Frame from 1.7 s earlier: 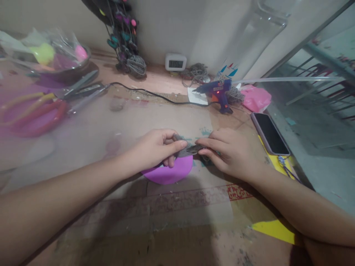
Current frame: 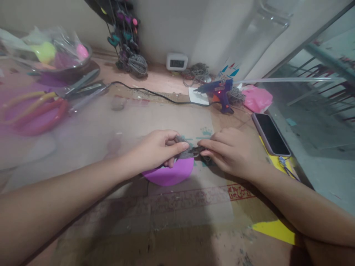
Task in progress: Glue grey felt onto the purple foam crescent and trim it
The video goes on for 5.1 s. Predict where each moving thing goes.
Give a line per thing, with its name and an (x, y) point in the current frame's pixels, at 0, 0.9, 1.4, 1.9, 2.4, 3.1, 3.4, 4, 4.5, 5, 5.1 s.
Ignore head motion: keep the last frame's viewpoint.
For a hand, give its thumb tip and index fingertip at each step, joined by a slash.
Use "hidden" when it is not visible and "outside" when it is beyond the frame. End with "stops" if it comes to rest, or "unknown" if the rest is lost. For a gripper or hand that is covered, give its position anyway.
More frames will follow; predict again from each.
small metal thread snips: (197, 150) (199, 148) (199, 149) (198, 149) (199, 150) (198, 150) (198, 150) (199, 150) (198, 151) (202, 149) (204, 147)

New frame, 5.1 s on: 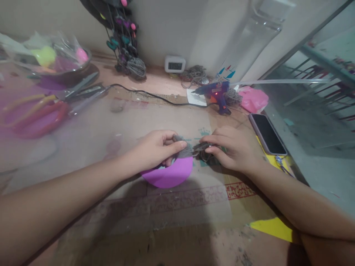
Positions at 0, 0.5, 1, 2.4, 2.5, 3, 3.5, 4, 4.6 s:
purple foam crescent with grey covering: (175, 173) (175, 172) (175, 172) (178, 169) (179, 171) (178, 171) (179, 168) (178, 163) (178, 163)
small metal thread snips: (202, 147) (199, 148) (200, 147) (206, 125) (206, 122) (208, 114) (208, 141) (206, 145) (215, 147)
right hand: (204, 149)/(200, 143) (203, 151)/(198, 144) (203, 148)/(199, 144) (208, 128)/(203, 122) (207, 126)/(202, 119) (211, 121)/(205, 113) (196, 139)/(191, 138) (190, 144)/(192, 150) (196, 147)/(194, 150)

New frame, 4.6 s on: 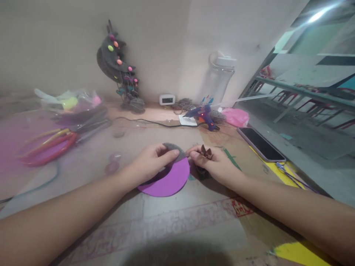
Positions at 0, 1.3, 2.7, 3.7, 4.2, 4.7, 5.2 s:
purple foam crescent with grey covering: (175, 176) (173, 179) (173, 182) stops
small metal thread snips: (206, 153) (200, 161) (196, 160) stops
left hand: (179, 151)/(173, 161) (179, 157)/(178, 164) stops
right hand: (188, 155)/(189, 161) (203, 162)/(198, 156) stops

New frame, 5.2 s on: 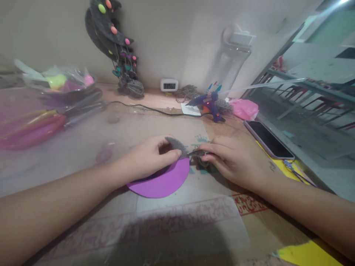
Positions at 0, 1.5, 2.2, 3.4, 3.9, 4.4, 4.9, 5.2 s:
purple foam crescent with grey covering: (171, 177) (170, 178) (171, 177) (172, 173) (173, 172) (173, 172) (173, 171) (174, 167)
small metal thread snips: (199, 153) (198, 155) (201, 152) (204, 152) (205, 146) (206, 148) (205, 147) (212, 131)
left hand: (181, 152)/(178, 158) (183, 152)/(177, 159) (182, 151)/(178, 158) (182, 147)/(178, 155) (183, 147)/(179, 154) (182, 144)/(175, 154) (181, 145)/(174, 154) (179, 138)/(169, 152)
right hand: (203, 156)/(199, 150) (202, 157)/(198, 151) (204, 157)/(199, 150) (205, 157)/(198, 148) (207, 151)/(200, 145) (207, 151)/(200, 146) (206, 152)/(200, 146) (215, 136)/(207, 130)

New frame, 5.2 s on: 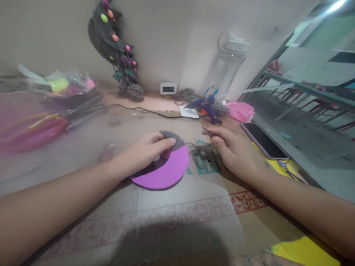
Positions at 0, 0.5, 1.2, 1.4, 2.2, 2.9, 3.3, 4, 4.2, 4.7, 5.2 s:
purple foam crescent with grey covering: (172, 168) (174, 167) (174, 173) (174, 174) (173, 176) (172, 179) (174, 178) (176, 176) (179, 183) (182, 186) (180, 190)
small metal thread snips: (209, 133) (207, 134) (199, 149) (200, 150) (199, 149) (197, 152) (198, 152) (212, 154) (209, 163) (210, 160) (210, 160)
left hand: (177, 140)/(168, 153) (180, 139)/(169, 151) (182, 147)/(175, 157) (181, 143)/(170, 158) (182, 146)/(173, 159) (182, 150)/(174, 162) (182, 149)/(173, 162) (186, 154)/(178, 161) (186, 152)/(175, 167) (183, 153)/(178, 163) (183, 145)/(175, 160)
right hand: (212, 137)/(204, 132) (211, 137)/(204, 132) (203, 151)/(197, 147) (203, 151)/(196, 147) (202, 151)/(196, 147) (200, 154)/(196, 148) (203, 152)/(198, 148) (196, 154)/(193, 151) (189, 162)/(193, 167) stops

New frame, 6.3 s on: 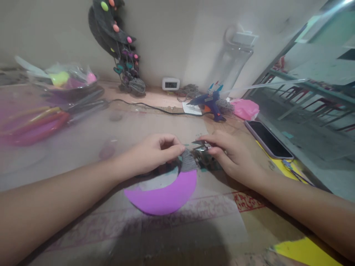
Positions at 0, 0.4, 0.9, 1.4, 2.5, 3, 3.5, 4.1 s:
purple foam crescent with grey covering: (179, 191) (178, 192) (176, 196) (179, 194) (181, 189) (182, 182) stops
small metal thread snips: (204, 145) (200, 151) (200, 152) (199, 156) (209, 152) (211, 157) (209, 158) (210, 155)
left hand: (186, 147)/(178, 157) (187, 148)/(177, 158) (186, 147)/(177, 158) (187, 148)/(177, 158) (187, 146)/(179, 157) (193, 158)/(183, 166) (193, 162)/(179, 169) (188, 168)/(181, 169)
right hand: (207, 148)/(197, 143) (204, 153)/(197, 145) (204, 153)/(196, 147) (203, 160)/(195, 150) (204, 157)/(199, 149) (197, 160)/(197, 163) (197, 160)/(195, 164) (194, 160)/(199, 166)

